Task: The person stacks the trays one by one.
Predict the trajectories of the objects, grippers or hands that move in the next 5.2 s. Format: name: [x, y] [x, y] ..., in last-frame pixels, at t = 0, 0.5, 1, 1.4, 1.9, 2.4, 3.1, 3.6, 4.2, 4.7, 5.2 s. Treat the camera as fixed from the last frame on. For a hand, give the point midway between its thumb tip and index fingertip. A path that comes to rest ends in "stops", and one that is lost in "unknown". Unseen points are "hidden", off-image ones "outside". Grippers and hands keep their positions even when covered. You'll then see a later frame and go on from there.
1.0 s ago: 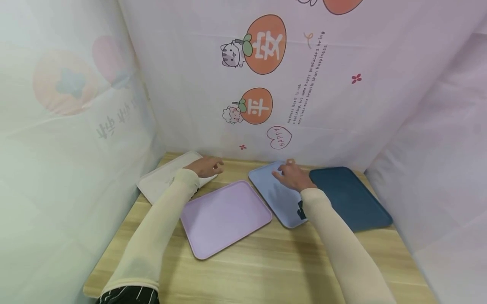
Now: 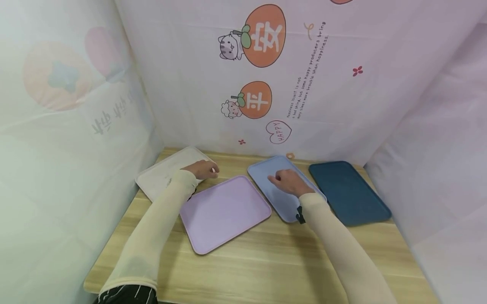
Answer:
left hand: [222, 174] [221, 177] [221, 179] [221, 181] [220, 183] [219, 184] [217, 185] [217, 186] [215, 189] [213, 188] [213, 183]
right hand: [277, 182] [275, 188] [271, 194] [271, 200] [270, 206] [273, 207] [276, 213] [276, 215] [276, 214] [276, 210] [276, 203]

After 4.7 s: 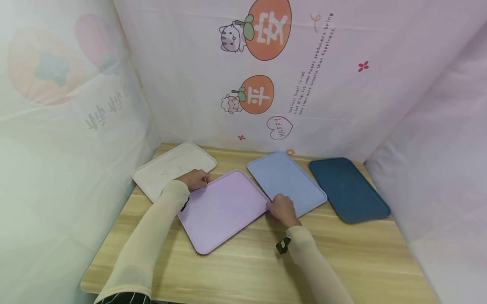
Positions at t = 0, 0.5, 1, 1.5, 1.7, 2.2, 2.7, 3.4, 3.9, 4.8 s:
lilac tray: [223, 210] [225, 205] [226, 200] [228, 192] [229, 191] [231, 189] [228, 189] [227, 190] [226, 197] [228, 207]
left hand: [212, 186] [213, 180] [211, 178] [209, 175] [210, 174] [210, 175] [207, 175] [205, 181] [205, 192] [205, 203]
right hand: [277, 208] [277, 201] [277, 189] [272, 181] [270, 181] [268, 184] [265, 184] [263, 187] [262, 191] [263, 200]

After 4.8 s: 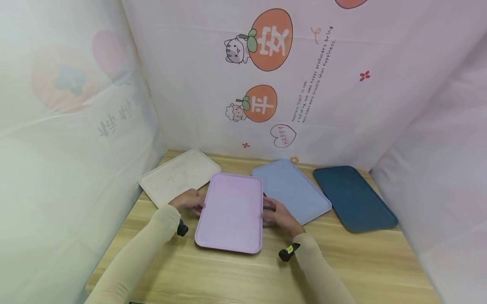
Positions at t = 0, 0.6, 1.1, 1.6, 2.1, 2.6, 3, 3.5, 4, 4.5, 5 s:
right hand: [266, 205] [266, 209] [265, 211] [264, 210] [265, 207] [264, 209] [264, 209] [265, 208] [265, 208] [268, 205] [277, 201]

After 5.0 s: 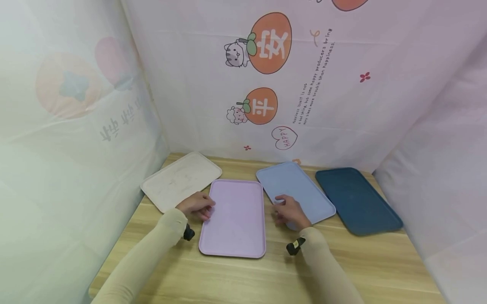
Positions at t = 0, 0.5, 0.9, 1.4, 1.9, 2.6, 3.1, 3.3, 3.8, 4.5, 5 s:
left hand: [218, 206] [228, 207] [236, 209] [246, 211] [255, 211] [266, 212] [273, 214] [274, 214] [276, 214] [278, 215] [280, 217]
right hand: [278, 203] [284, 203] [289, 201] [292, 199] [297, 194] [306, 188] [310, 187] [313, 186] [318, 184] [321, 187] [322, 189]

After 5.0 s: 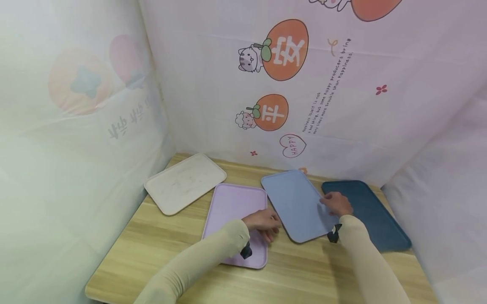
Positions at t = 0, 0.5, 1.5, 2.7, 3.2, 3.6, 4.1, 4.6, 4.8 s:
left hand: [285, 227] [289, 229] [292, 230] [292, 226] [293, 223] [294, 221] [289, 215] [283, 209] [279, 209]

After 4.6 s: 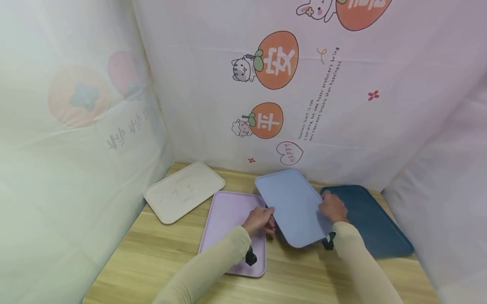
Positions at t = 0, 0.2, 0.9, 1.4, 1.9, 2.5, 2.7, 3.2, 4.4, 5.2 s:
light blue tray: [294, 207] [292, 207] [283, 205] [278, 203] [273, 204] [268, 205] [265, 207] [260, 209] [249, 215] [242, 218]
left hand: [279, 215] [276, 215] [262, 211] [255, 203] [249, 199] [244, 197] [242, 198] [239, 199] [229, 202] [221, 206]
right hand: [328, 202] [327, 202] [318, 200] [312, 200] [306, 201] [299, 206] [296, 207] [292, 208] [282, 215] [275, 215]

